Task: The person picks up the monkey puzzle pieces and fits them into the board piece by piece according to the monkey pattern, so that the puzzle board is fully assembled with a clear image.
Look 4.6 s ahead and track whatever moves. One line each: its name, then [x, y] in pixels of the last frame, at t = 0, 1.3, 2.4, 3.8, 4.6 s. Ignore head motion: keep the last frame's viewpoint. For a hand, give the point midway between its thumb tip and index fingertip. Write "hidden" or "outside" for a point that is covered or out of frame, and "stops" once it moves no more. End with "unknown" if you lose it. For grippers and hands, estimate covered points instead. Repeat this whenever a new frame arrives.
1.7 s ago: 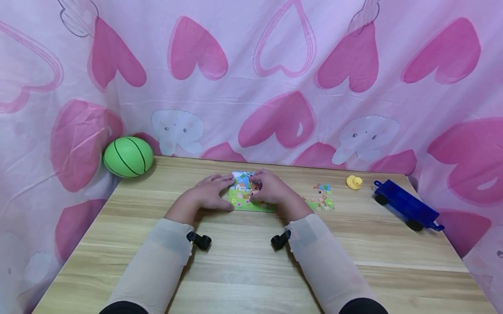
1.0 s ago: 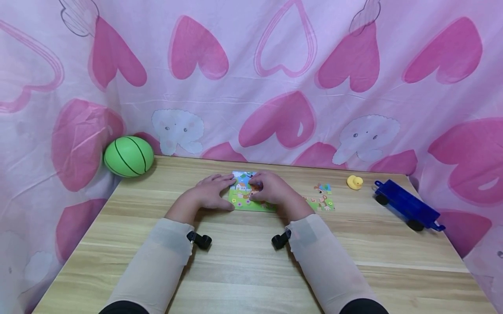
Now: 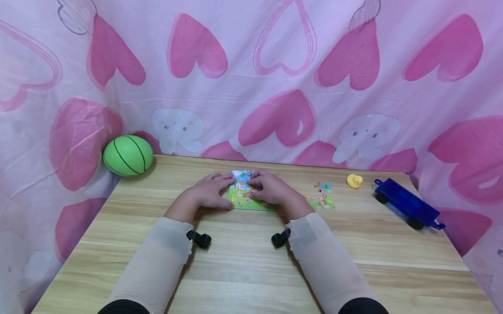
right hand: [248, 190] [248, 189] [248, 191] [323, 174] [328, 185]

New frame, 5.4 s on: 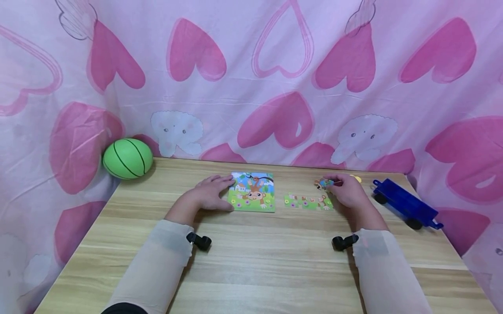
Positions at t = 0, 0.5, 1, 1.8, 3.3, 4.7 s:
blue and brown puzzle piece: [324, 184] [294, 183] [269, 180] [263, 185] [265, 189] [266, 190]
right hand: [327, 182] [298, 180] [271, 177] [263, 190] [264, 187] [264, 192]

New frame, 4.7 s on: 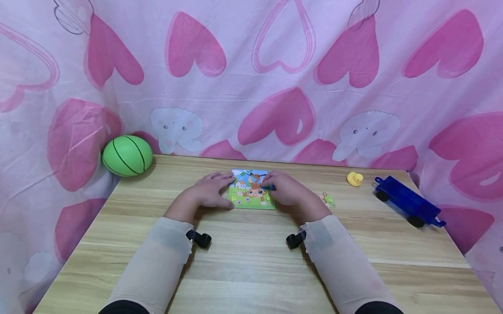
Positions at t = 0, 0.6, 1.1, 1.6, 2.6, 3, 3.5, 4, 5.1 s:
green corner puzzle piece with yellow flower: [290, 199] [290, 199] [290, 199] [290, 199] [290, 199] [290, 199] [291, 198] [290, 194] [243, 192]
right hand: [265, 189] [265, 189] [265, 189] [262, 190] [271, 180] [292, 186] [293, 196] [291, 195] [246, 188]

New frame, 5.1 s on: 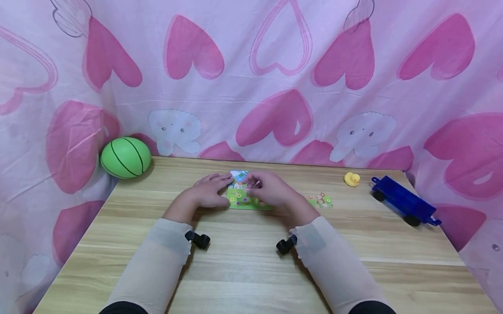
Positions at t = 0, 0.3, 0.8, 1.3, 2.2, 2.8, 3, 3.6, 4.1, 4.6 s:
green corner puzzle piece with yellow flower: [242, 193] [236, 194] [236, 197] [236, 200] stops
right hand: [245, 189] [239, 189] [238, 192] [237, 198] [236, 199] [244, 189] [257, 186] [304, 189] [309, 200] [306, 203]

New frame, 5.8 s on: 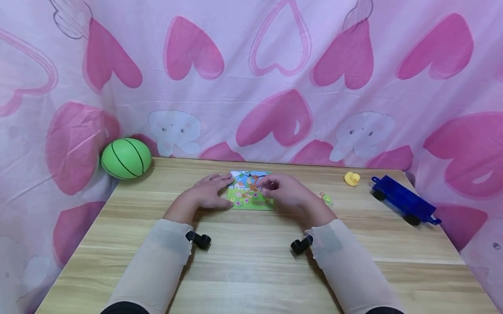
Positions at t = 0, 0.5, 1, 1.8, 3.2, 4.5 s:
green edge puzzle piece with pink flowers: [260, 194] [249, 195] [249, 199] stops
right hand: [260, 191] [250, 192] [249, 199] [248, 201] [249, 199] [328, 196]

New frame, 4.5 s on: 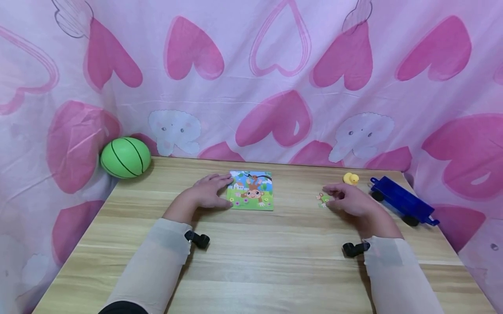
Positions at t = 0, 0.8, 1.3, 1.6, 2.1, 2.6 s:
green corner puzzle piece with monkey body: [324, 199] [322, 198] [289, 196] [273, 194] [265, 197] hidden
right hand: [326, 197] [323, 197] [293, 193] [276, 190] [266, 193] unknown

